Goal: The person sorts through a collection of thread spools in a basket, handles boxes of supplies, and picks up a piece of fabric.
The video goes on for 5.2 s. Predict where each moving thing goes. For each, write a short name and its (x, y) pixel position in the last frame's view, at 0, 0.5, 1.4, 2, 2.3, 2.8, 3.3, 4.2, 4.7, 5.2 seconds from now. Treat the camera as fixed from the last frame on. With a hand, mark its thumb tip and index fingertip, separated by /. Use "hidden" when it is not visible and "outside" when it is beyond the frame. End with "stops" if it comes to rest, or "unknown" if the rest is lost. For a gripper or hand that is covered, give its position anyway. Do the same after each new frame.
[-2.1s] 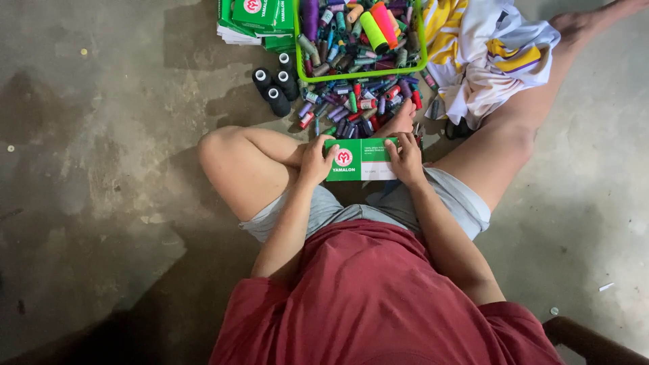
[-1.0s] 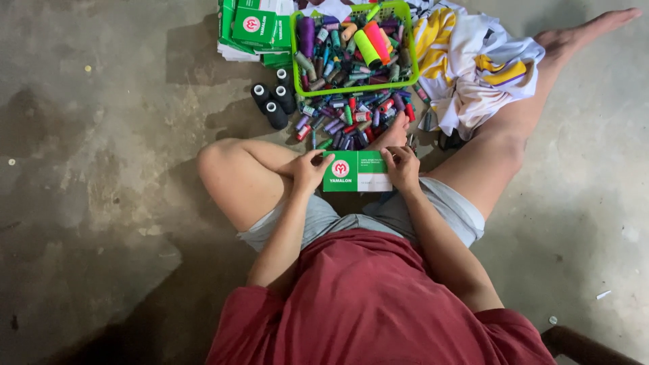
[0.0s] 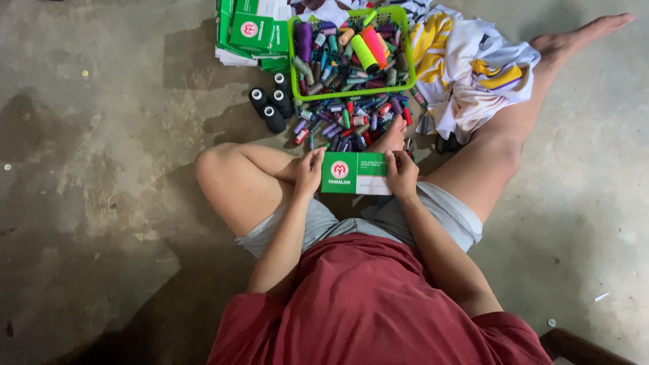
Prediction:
green and white Yamalon box: (357, 173) (355, 174) (352, 158) (354, 149) (345, 148) (309, 178) (275, 163) (207, 93) (225, 117) (221, 112)
left hand: (321, 150)/(325, 147) (327, 151)/(329, 152) (323, 149)/(326, 156) (328, 154)/(325, 150) (323, 164)/(316, 147) (267, 177)/(273, 174) (240, 182)/(241, 182) (194, 117)/(195, 115) (217, 135)/(196, 138) (230, 130)/(218, 132)
right hand: (389, 152)/(390, 154) (387, 150)/(387, 154) (378, 154)/(376, 156) (376, 157)/(371, 157) (371, 161)/(369, 165) (337, 186)/(334, 181) (332, 180)/(317, 173) (265, 136)/(260, 132) (268, 153)/(264, 150) (310, 148)/(308, 148)

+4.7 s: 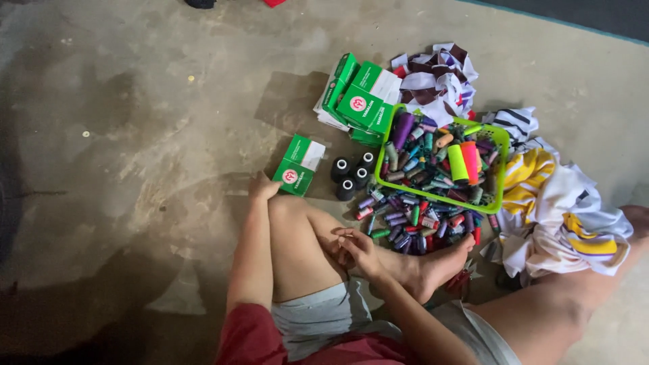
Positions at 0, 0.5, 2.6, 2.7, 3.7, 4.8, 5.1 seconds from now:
left hand: (286, 181)/(264, 175) (314, 203)/(300, 199) (492, 233)/(484, 205) (492, 230)/(477, 202) (427, 240)/(429, 236) (414, 249)/(415, 248) (410, 245)/(410, 241)
right hand: (339, 238)/(335, 230) (384, 251)/(379, 247) (469, 233)/(467, 239) (469, 233)/(466, 237) (470, 242)/(497, 225) (475, 274)/(485, 266) (473, 281)/(485, 279)

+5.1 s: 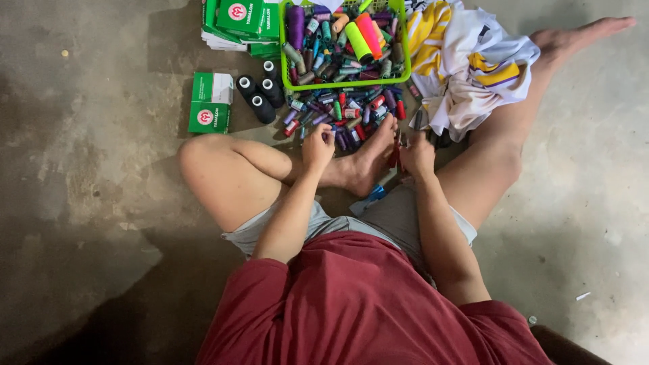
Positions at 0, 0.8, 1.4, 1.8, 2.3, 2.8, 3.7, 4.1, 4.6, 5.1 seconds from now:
red thread snips: (396, 154) (398, 140) (416, 128) (377, 131) (401, 117) (382, 111) stops
red thread spool with white label: hidden hidden hidden hidden hidden hidden (367, 128) (377, 132) (379, 133) hidden
dark purple thread spool: (327, 136) (337, 138) (340, 143) (338, 144) hidden hidden hidden hidden hidden hidden
left hand: (331, 133)/(331, 129) (342, 139)/(342, 128) (345, 144)/(348, 139) (341, 144)/(342, 141) (375, 152)/(374, 151) (364, 138)/(356, 148) (361, 136)/(367, 124) (313, 135)/(305, 124) (313, 143)/(298, 129) (310, 143)/(296, 127)
right hand: (403, 148)/(413, 141) (393, 146)/(399, 140) (419, 130)/(421, 122) (385, 132)/(391, 128) (418, 122)/(419, 119) (394, 119)/(397, 111) (376, 132)/(378, 119) (378, 135)/(380, 125) (385, 132)/(378, 127) (363, 143)/(367, 139)

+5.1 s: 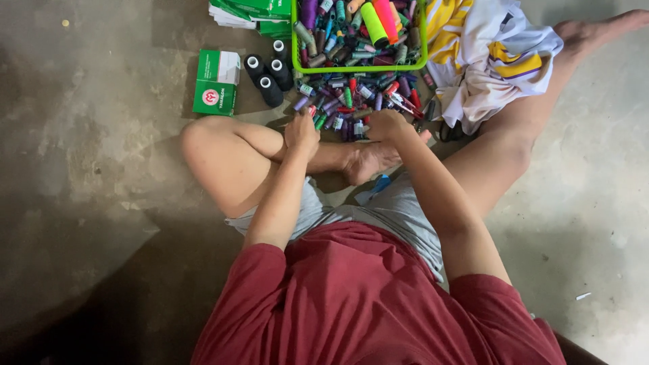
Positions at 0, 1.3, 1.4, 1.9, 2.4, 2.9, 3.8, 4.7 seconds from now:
red thread spool with white label: hidden (368, 132) (367, 131) (389, 125) (399, 126) (387, 115) (387, 79) (387, 79)
left hand: (317, 130)/(304, 113) (318, 122)/(311, 107) (319, 122)/(310, 104) (335, 117)/(332, 103) (378, 144)/(377, 135) (322, 140)/(302, 133) (389, 101)/(389, 83) (434, 111)/(431, 78)
right hand: (372, 132)/(376, 129) (371, 134)/(367, 124) (368, 134)/(368, 121) (394, 113)/(381, 109) (410, 111)/(395, 120) (390, 117)/(392, 114) (382, 95)/(391, 84) (449, 82)/(450, 60)

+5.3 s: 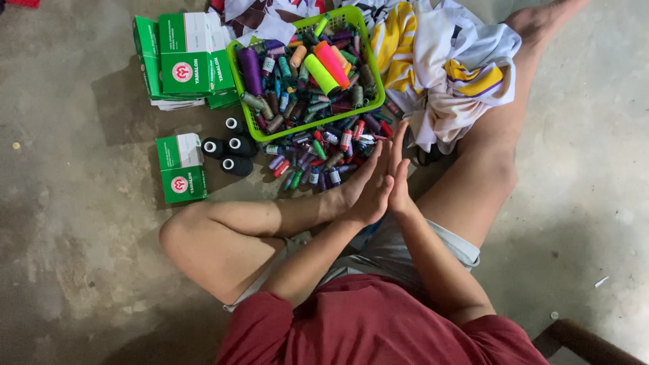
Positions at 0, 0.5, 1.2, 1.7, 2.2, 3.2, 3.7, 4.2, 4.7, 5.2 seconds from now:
yellow and white striped fabric: (398, 49) (398, 49) (398, 49) (398, 49) (398, 49) (411, 93) (424, 145) (402, 193) (342, 214) (293, 236)
left hand: (402, 176)/(389, 148) (397, 207)/(408, 167) (431, 197)/(431, 152) (350, 104)/(328, 78) (426, 91)/(427, 57) (404, 77)/(419, 75) (453, 249)/(441, 242) (399, 277)/(424, 268) (312, 217)/(324, 215) (317, 257)/(312, 250)
right hand: (406, 160)/(402, 124) (462, 135)/(453, 102) (470, 105)/(448, 85) (398, 132)/(393, 110) (423, 131)/(460, 111) (409, 137)/(449, 107) (411, 144)/(425, 124) (409, 171)/(398, 157) (368, 287)/(354, 270) (359, 319)/(342, 303)

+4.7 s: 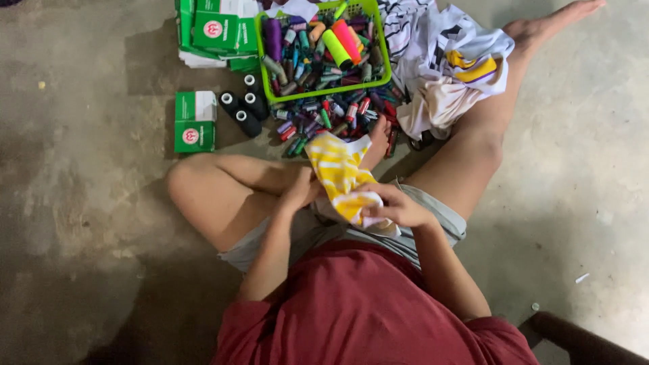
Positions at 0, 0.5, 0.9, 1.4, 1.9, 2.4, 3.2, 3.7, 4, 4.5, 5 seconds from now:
yellow and white striped fabric: (343, 180) (294, 191) (338, 209) (358, 207) (348, 216) (367, 145) (378, 180) (398, 197) (365, 193) (371, 224) hidden
left hand: (315, 176)/(327, 177) (318, 199)/(313, 194) (345, 206)/(338, 205) (340, 233)/(328, 221) (291, 214)/(293, 211) (248, 119)/(232, 110) (283, 232)/(283, 210) (406, 243)/(393, 203) (345, 200)/(341, 193) (386, 249)/(380, 255) (350, 193)/(352, 185)
right hand: (364, 215)/(353, 200) (356, 222)/(341, 210) (342, 248)/(333, 207) (381, 209)/(380, 204) (402, 211)/(398, 200) (466, 107)/(476, 103) (465, 156)/(463, 156) (412, 174)/(414, 153) (388, 184)/(383, 149) (384, 187)/(386, 120) unknown

